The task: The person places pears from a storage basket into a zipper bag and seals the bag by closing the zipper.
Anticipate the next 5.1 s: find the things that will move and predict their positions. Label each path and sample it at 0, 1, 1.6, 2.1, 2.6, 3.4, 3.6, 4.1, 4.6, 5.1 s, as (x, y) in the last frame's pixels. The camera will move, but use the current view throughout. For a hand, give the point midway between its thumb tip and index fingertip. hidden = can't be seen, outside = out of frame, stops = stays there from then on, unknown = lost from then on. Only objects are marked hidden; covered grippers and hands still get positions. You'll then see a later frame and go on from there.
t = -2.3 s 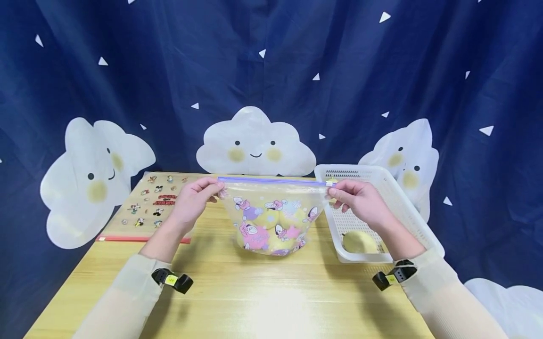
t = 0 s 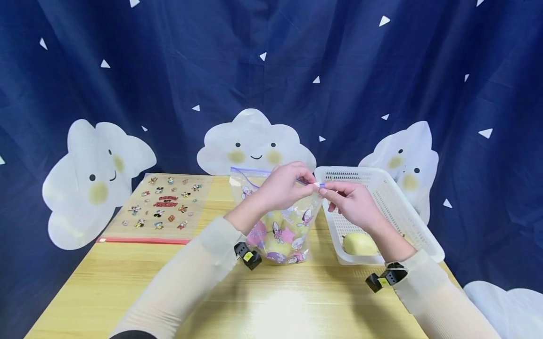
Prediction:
purple-zipper cartoon bag of pears: (278, 224) (275, 219) (275, 217) (276, 216) (275, 216) (275, 215) (275, 208) (275, 176) stops
left hand: (314, 187) (279, 182) (251, 182) (229, 182) (224, 182) (226, 184) (228, 176) (233, 152) (238, 148) (242, 148)
right hand: (318, 191) (323, 189) (325, 188) (327, 189) (327, 189) (326, 187) (326, 178) (320, 152) (318, 155) (320, 158)

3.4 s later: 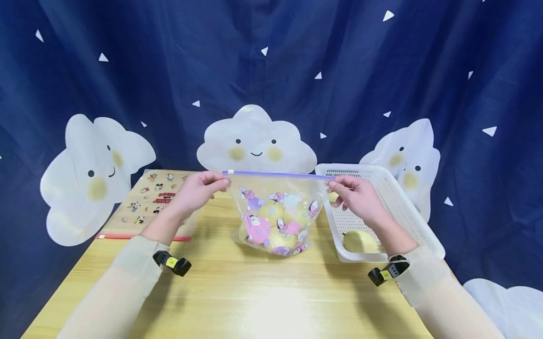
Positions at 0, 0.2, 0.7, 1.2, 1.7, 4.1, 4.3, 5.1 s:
purple-zipper cartoon bag of pears: (277, 213) (277, 205) (277, 173) (278, 171) (279, 170) (283, 160) stops
red-zipper Mickey bag: (151, 202) (151, 202) (151, 202) (151, 202) (151, 202) (167, 200) (173, 202) (249, 228)
left hand: (227, 182) (229, 173) (234, 149) (239, 145) (242, 145) (177, 235) (193, 231) (264, 185)
right hand: (328, 185) (328, 176) (322, 149) (320, 153) (321, 155) (309, 202) (309, 202) (295, 205)

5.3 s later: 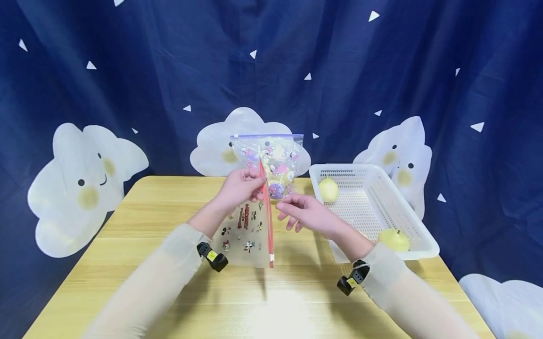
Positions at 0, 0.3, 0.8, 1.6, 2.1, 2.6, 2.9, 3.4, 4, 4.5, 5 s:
red-zipper Mickey bag: (244, 229) (253, 224) (254, 221) (254, 219) (255, 220) (253, 221) (252, 222) stops
yellow pear: (394, 241) (394, 241) (394, 241) (394, 241) (394, 241) (394, 241) (394, 241) (394, 241) (384, 243) (372, 223) (351, 192)
left hand: (263, 181) (267, 177) (258, 177) (245, 176) (250, 177) stops
right hand: (277, 209) (274, 210) (289, 200) (302, 197) (299, 197) (319, 178) (338, 187) (368, 219) (380, 239) (369, 217) (356, 183)

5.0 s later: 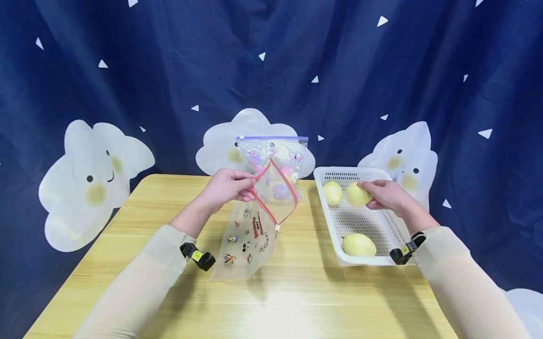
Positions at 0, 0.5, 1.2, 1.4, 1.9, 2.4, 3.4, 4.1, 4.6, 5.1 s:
red-zipper Mickey bag: (254, 223) (254, 223) (256, 221) (256, 221) (257, 221) (258, 220) (259, 209) stops
yellow pear: (359, 194) (341, 175) (323, 164) (319, 161) (294, 179) (287, 196) (244, 224) (241, 224) stops
left hand: (255, 181) (255, 179) (258, 177) (258, 177) (261, 177) (264, 178) (258, 165) stops
right hand: (361, 186) (347, 168) (328, 159) (325, 158) (295, 173) (284, 192) (304, 181) (335, 191) (344, 228) (352, 244)

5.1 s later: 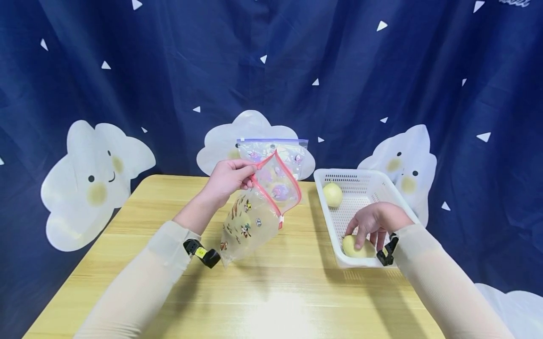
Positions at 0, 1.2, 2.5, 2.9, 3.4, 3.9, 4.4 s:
yellow pear: (358, 247) (333, 185) (281, 192) (283, 197) (285, 198) (284, 201) (259, 226)
right hand: (352, 245) (331, 182) (278, 190) (278, 197) (280, 199) (281, 200) (304, 174)

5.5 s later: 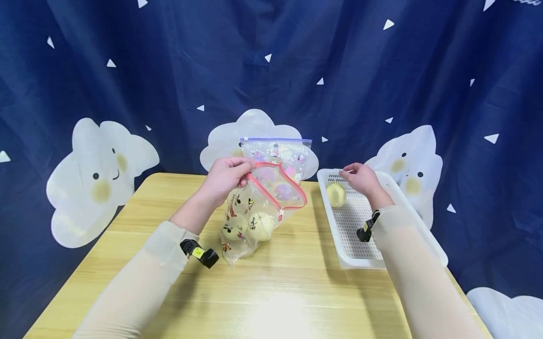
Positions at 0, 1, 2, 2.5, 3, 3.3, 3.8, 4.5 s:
yellow pear: (336, 195) (332, 195) (336, 168) (308, 179) (293, 183) (280, 190) (266, 188) (236, 202)
left hand: (254, 165) (253, 166) (250, 167) (248, 166) (249, 166) (249, 166) (248, 165) (239, 162)
right hand: (342, 172) (334, 198) (340, 164) (318, 175) (302, 182) (286, 187) (272, 187) (286, 189)

